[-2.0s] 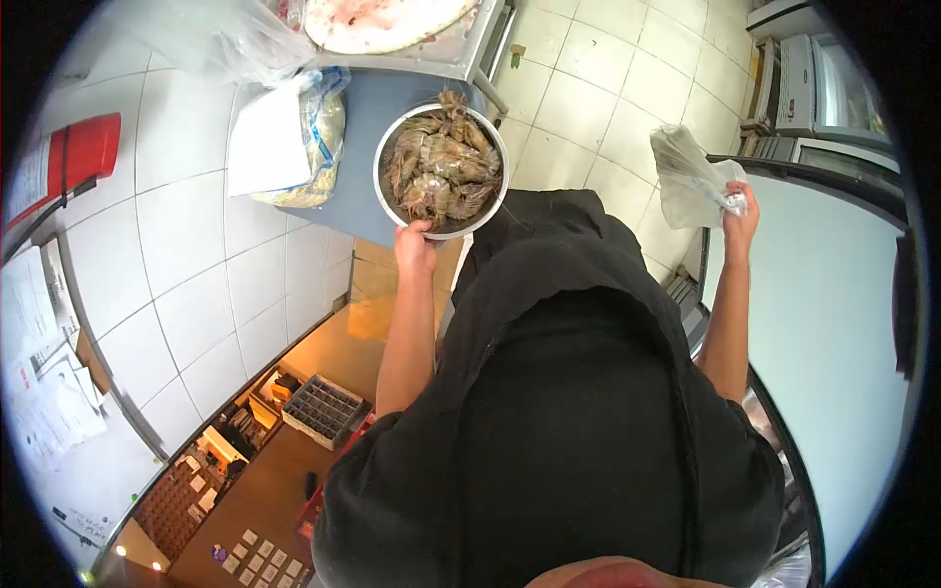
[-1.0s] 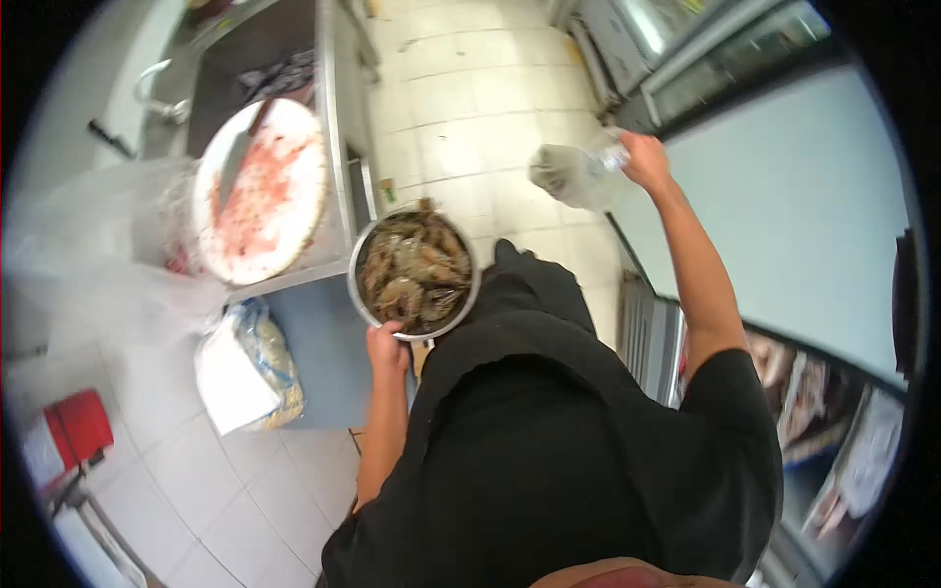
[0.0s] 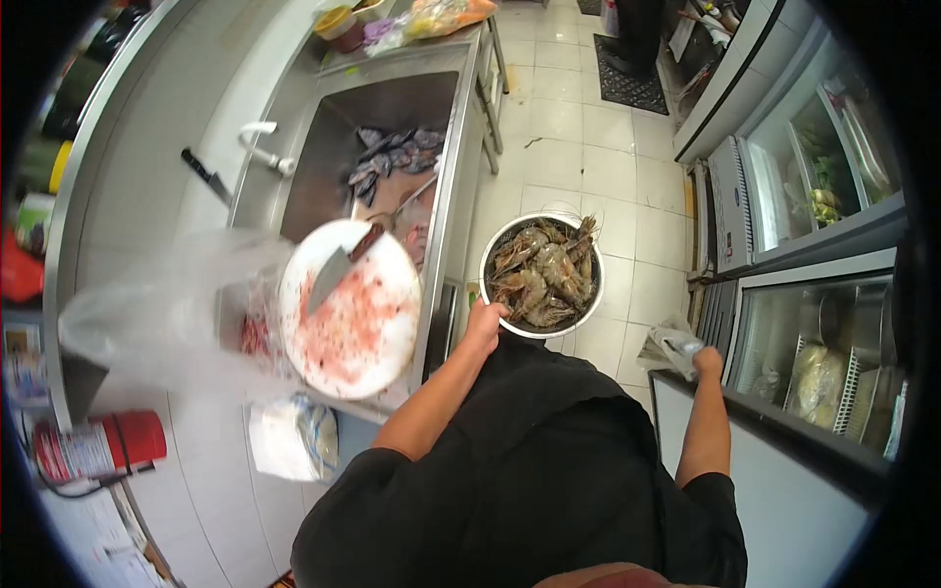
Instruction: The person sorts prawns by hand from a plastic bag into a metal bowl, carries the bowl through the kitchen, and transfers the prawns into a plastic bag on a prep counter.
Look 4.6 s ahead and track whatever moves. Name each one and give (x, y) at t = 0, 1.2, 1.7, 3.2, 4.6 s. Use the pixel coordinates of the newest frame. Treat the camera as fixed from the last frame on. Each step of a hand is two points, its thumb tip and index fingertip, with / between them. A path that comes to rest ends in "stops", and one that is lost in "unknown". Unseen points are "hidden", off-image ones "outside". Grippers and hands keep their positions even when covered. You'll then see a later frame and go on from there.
metal bowl of prawns: (543, 275) (550, 16) outside outside outside
small clear plastic bag with prawns: (669, 350) (669, 180) outside outside outside
left hand: (507, 309)/(508, 295) (532, 27)/(529, 26) outside outside outside
right hand: (700, 357)/(702, 356) (674, 204)/(674, 209) outside outside outside

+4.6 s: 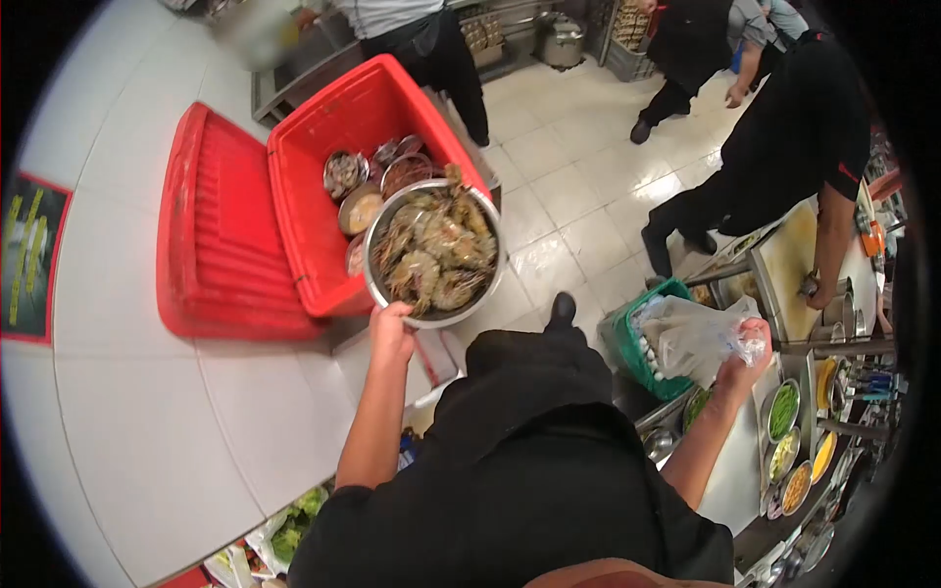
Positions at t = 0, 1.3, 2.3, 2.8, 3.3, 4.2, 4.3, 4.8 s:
metal bowl of prawns: (434, 253) (409, 118) (399, 123) (400, 117) (400, 119) (398, 122) (398, 118) (399, 111)
small clear plastic bag with prawns: (694, 338) (641, 145) (637, 171) (612, 138) (563, 97) (490, 76) (491, 73) (498, 84)
left hand: (407, 309)/(403, 288) (403, 147)/(400, 146) (407, 148)/(399, 148) (415, 139)/(403, 141) (412, 145)/(400, 145) (424, 141)/(409, 148) (425, 135)/(408, 142) (423, 126)/(416, 129)
right hand: (748, 325)/(744, 329) (662, 134)/(664, 139) (657, 161)/(659, 164) (629, 133)/(628, 134) (578, 83)/(574, 83) (493, 49)/(490, 48) (493, 49)/(490, 46) (500, 71)/(498, 70)

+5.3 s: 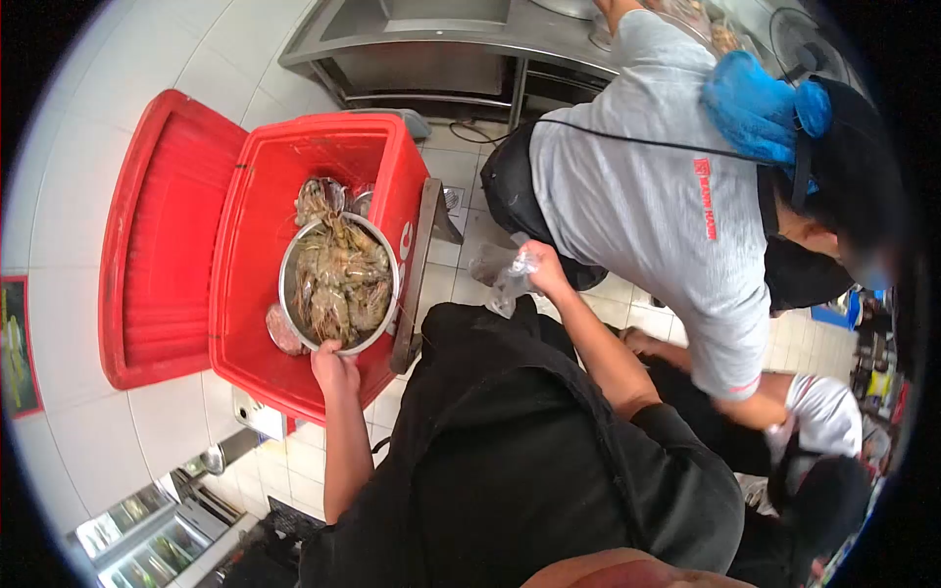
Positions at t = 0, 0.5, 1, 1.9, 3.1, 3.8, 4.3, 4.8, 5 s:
small clear plastic bag with prawns: (504, 275) (464, 272) (489, 264) (545, 276) (568, 310) (561, 328) (554, 308) (563, 323) (569, 324)
right hand: (521, 260)/(520, 260) (492, 263)/(491, 264) (514, 253)/(512, 253) (586, 262)/(584, 253) (589, 320)/(590, 318) (588, 343)/(588, 337) (586, 316)/(586, 310) (587, 325)/(588, 321) (587, 325)/(589, 322)

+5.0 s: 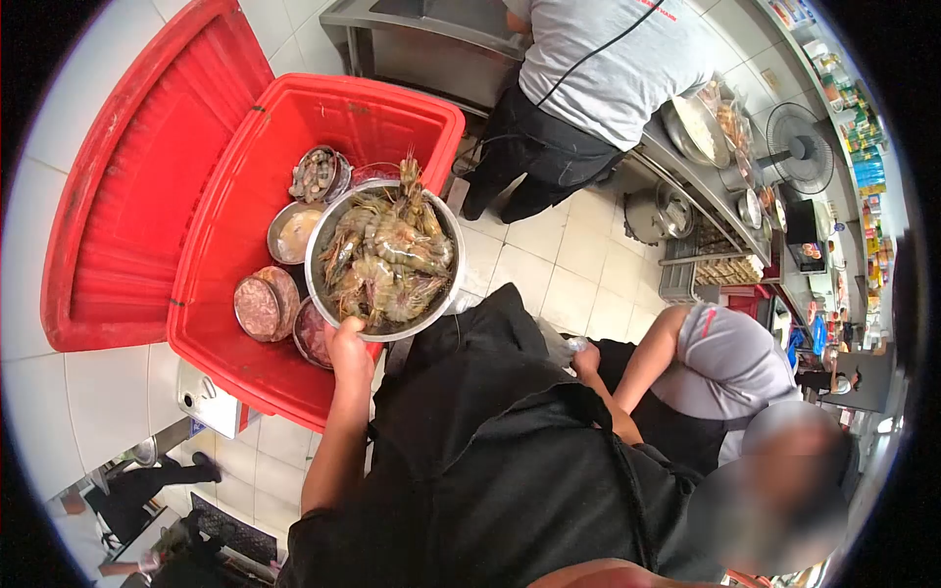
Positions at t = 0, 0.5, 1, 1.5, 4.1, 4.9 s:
small clear plastic bag with prawns: (557, 343) (554, 315) (548, 280) (541, 275) (527, 283) (544, 293)
right hand: (576, 345)/(576, 343) (578, 320)/(578, 317) (577, 290)/(577, 288) (570, 279)/(570, 276) (570, 306)/(571, 299) (571, 299)/(572, 297)

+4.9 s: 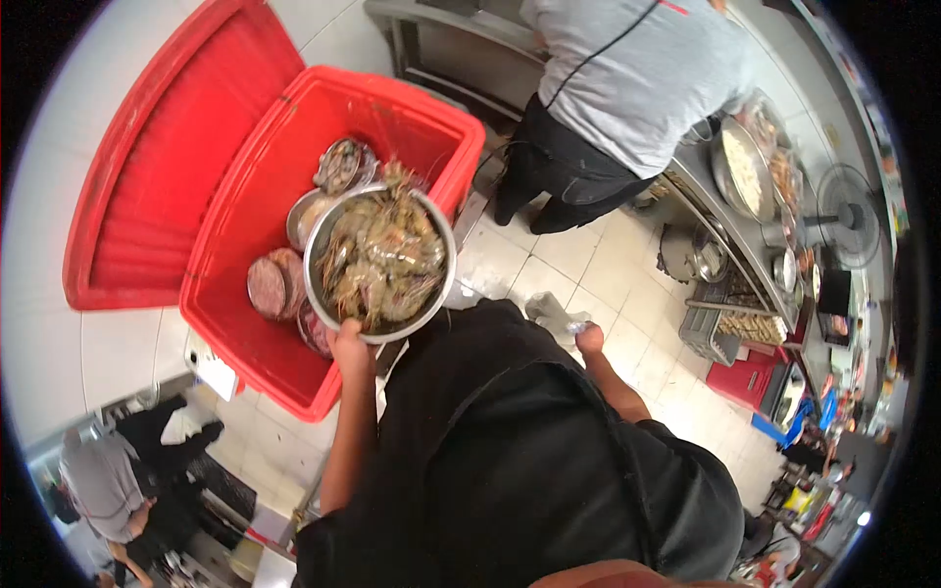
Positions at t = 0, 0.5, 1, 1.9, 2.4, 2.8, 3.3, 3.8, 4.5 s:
small clear plastic bag with prawns: (553, 318) (556, 322) (561, 327) (557, 339) stops
right hand: (579, 329)/(581, 327) (580, 333)/(582, 329) (579, 338)/(580, 336) (577, 353)/(580, 350) stops

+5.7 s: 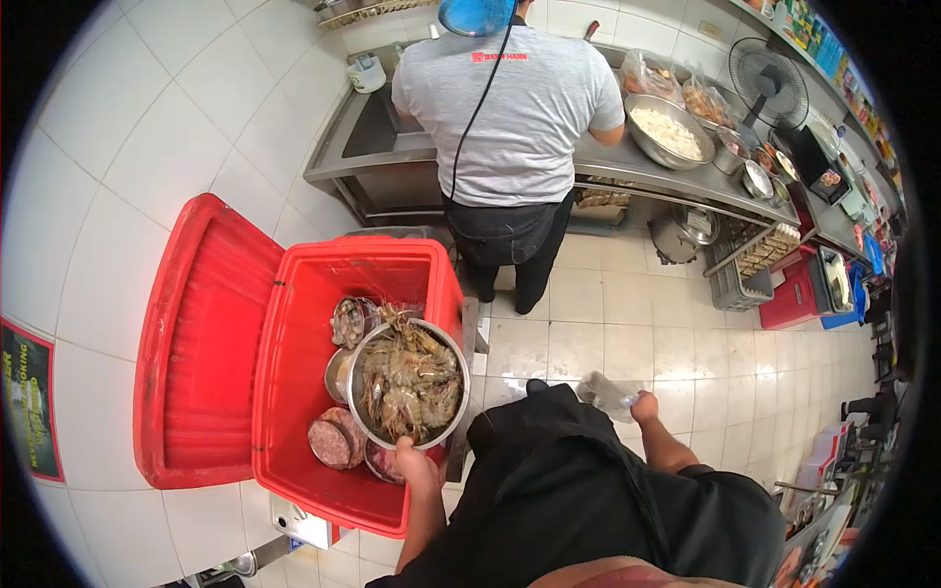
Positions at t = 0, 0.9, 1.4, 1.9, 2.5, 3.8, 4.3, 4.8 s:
small clear plastic bag with prawns: (609, 394) (627, 404) (634, 409) (636, 414) (627, 404) (621, 410) stops
left hand: (411, 436)/(395, 418) (412, 436)/(398, 415) (428, 439)/(412, 418) (431, 439)/(413, 418) (422, 438)/(409, 418) (415, 435)/(401, 416) (424, 436)/(406, 418) (412, 433)/(406, 414)
right hand: (635, 402)/(636, 396) (644, 418)/(644, 418) (648, 419)/(647, 419) (648, 419)/(648, 422) (641, 416)/(642, 418) (636, 420)/(636, 422) stops

